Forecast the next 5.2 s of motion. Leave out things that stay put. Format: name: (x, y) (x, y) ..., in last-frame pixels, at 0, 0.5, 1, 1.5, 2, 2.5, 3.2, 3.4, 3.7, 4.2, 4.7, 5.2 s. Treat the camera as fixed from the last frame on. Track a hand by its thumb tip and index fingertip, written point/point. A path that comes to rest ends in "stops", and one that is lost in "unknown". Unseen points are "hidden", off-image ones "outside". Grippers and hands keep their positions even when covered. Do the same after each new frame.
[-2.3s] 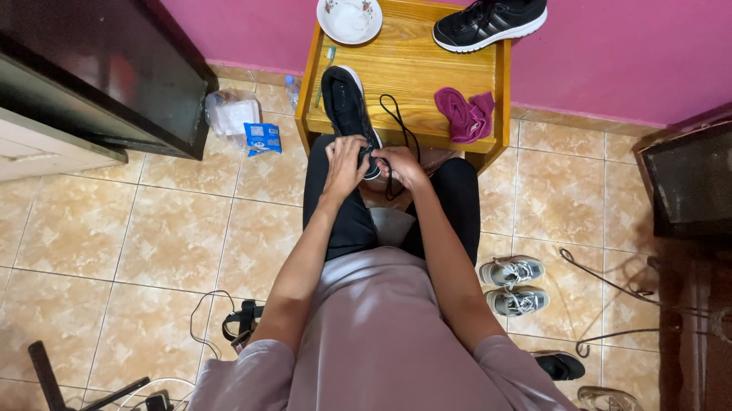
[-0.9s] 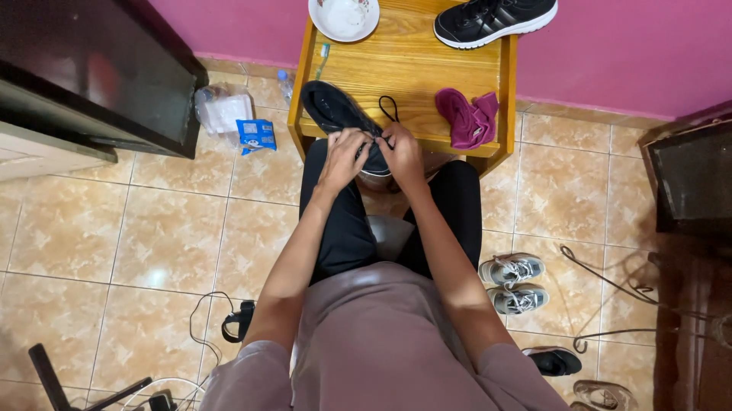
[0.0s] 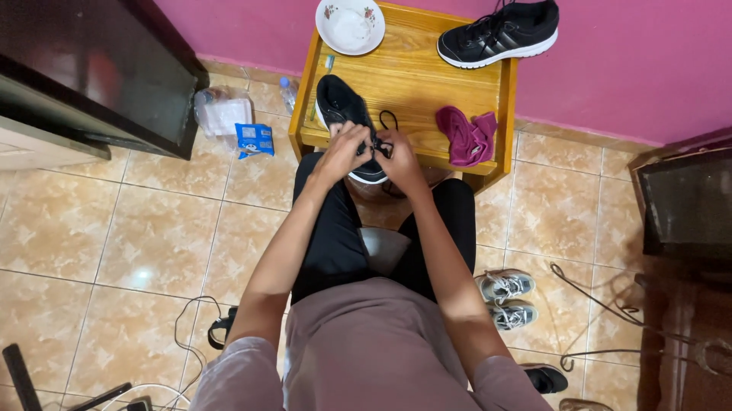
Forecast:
black sneaker with white sole: (349, 123) (349, 120) (346, 121) (334, 124) (339, 123) (345, 122) (350, 124) (350, 125) (350, 125) (348, 125) (346, 129) (344, 135)
left hand: (370, 151)/(366, 146) (358, 147)/(358, 142) (348, 148)/(353, 143) (351, 150)/(350, 146) (356, 151)/(353, 148) (363, 155)/(363, 143) (364, 146)/(365, 137) (362, 141)/(367, 131) (361, 141)/(365, 138) (363, 147)/(364, 144) (367, 138)/(363, 139) (369, 137)/(361, 138)
right hand: (375, 152)/(378, 135) (363, 144)/(365, 136) (365, 157)/(367, 158) (367, 155)/(371, 160) (365, 156)/(367, 158) (367, 160)/(370, 163) (366, 159)/(376, 148) (364, 159)/(374, 148) (364, 159)/(372, 149) (365, 159)/(372, 148) (364, 164)/(371, 151) (362, 146)/(371, 138)

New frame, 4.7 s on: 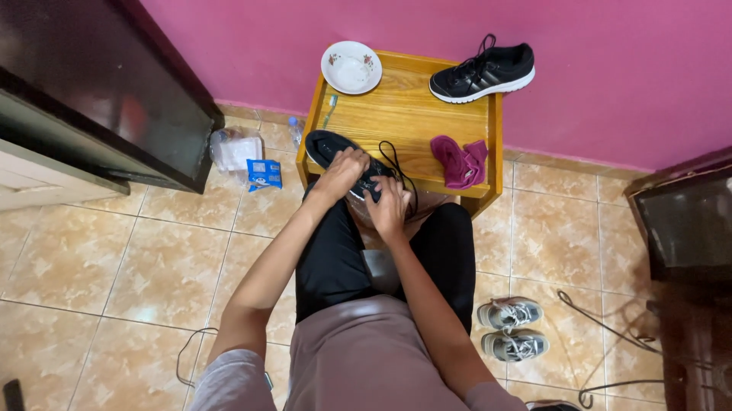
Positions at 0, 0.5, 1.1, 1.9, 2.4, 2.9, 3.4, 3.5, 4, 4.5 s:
black sneaker with white sole: (348, 162) (345, 168) (351, 166) (350, 158) (350, 165) (358, 151) stops
black shoelace: (393, 164) (392, 168) (397, 162) (393, 153) (377, 154) (383, 153) (383, 156) (384, 156) (383, 162) (381, 161)
left hand: (366, 170)/(363, 171) (368, 169)/(361, 170) (368, 171)/(367, 169) (374, 180)/(371, 169) (383, 173)/(380, 172) (379, 162)/(384, 151) (381, 154)/(383, 151) (381, 153)/(385, 150) (384, 146)/(386, 144) (381, 146)/(380, 142)
right hand: (364, 194)/(371, 182) (362, 177)/(369, 170) (367, 171)/(370, 171) (366, 167)/(372, 167) (377, 159)/(380, 160) (381, 156)/(385, 160) (383, 155)/(383, 151) (384, 155)/(383, 150) (385, 152)/(382, 148) (381, 149)/(379, 145)

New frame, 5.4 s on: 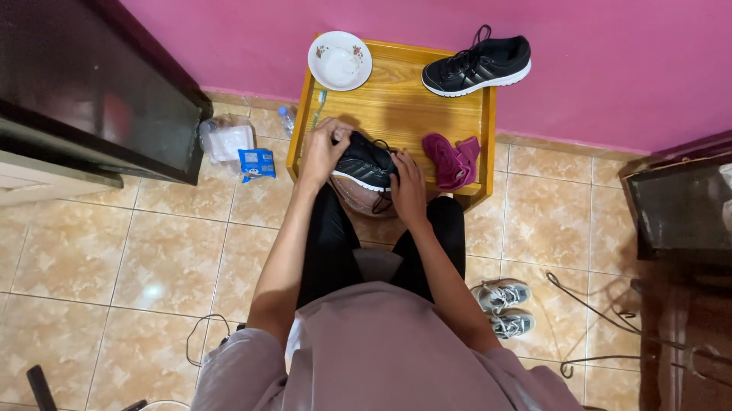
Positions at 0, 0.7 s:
left hand: (349, 136)/(353, 132) (330, 122)/(333, 112)
right hand: (392, 172)/(392, 151) (392, 185)/(400, 188)

